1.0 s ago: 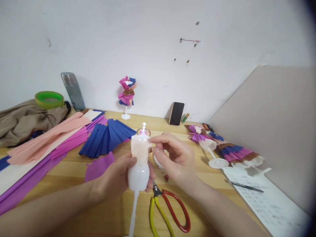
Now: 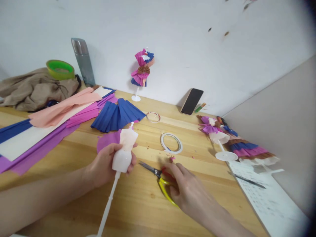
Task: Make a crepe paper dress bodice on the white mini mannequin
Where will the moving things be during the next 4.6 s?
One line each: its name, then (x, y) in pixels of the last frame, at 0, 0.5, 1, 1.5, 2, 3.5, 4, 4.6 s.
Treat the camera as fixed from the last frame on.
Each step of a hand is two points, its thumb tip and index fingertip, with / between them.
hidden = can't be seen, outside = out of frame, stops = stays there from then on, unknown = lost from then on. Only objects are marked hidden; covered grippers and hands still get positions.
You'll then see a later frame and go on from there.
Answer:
white mini mannequin on a stand: (121, 162) (125, 170) (125, 148) (131, 150) (131, 150) (131, 154) (132, 154) (133, 156)
scissors with yellow and red handles: (163, 179) (148, 181) (168, 151) (157, 142) (160, 139) (158, 141) (161, 139) (161, 142)
small peach crepe paper bodice piece: (128, 140) (132, 146) (133, 124) (136, 131) (138, 131) (140, 135) (141, 136) (141, 138)
left hand: (125, 146)/(137, 146) (130, 152)/(140, 158) (129, 131)/(141, 137) (134, 135)/(142, 143) (135, 134)/(142, 154) (137, 137)/(143, 159) (138, 138)/(143, 159) (141, 140)/(143, 160)
right hand: (176, 181)/(164, 167) (155, 195)/(152, 169) (168, 152)/(167, 145) (157, 149)/(156, 136) (169, 147)/(159, 133) (164, 148)/(156, 135) (164, 147)/(159, 136) (166, 150)/(157, 137)

